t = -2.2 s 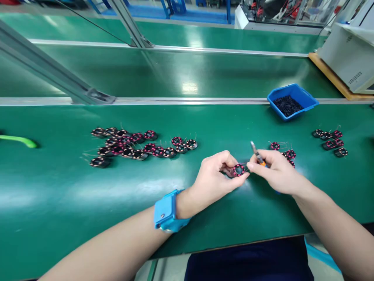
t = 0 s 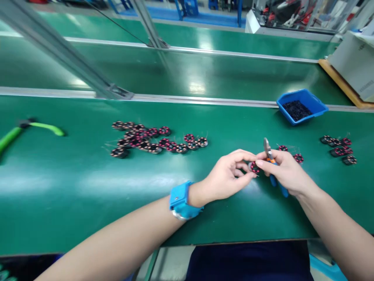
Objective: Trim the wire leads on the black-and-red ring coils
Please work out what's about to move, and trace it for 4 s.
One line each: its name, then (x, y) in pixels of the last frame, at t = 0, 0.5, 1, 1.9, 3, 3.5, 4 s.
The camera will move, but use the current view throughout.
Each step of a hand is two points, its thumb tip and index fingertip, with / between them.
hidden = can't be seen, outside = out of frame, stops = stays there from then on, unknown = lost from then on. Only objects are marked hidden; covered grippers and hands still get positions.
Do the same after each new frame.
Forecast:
blue-handled wire cutters: (271, 159) (299, 106) (304, 100) (243, 181) hidden hidden (277, 161)
black-and-red ring coil: (254, 167) (251, 167) (248, 162) (231, 139) hidden hidden (248, 168)
left hand: (258, 178)/(260, 164) (260, 178)/(254, 166) (257, 173)/(252, 159) (241, 146)/(231, 139) unknown
right hand: (256, 164)/(256, 165) (298, 112)/(302, 108) (300, 108)/(301, 106) (248, 177)/(247, 183) unknown

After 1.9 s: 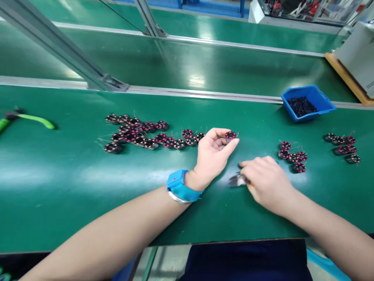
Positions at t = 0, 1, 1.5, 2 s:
blue-handled wire cutters: (243, 180) hidden hidden (278, 159)
black-and-red ring coil: (231, 136) hidden hidden (250, 165)

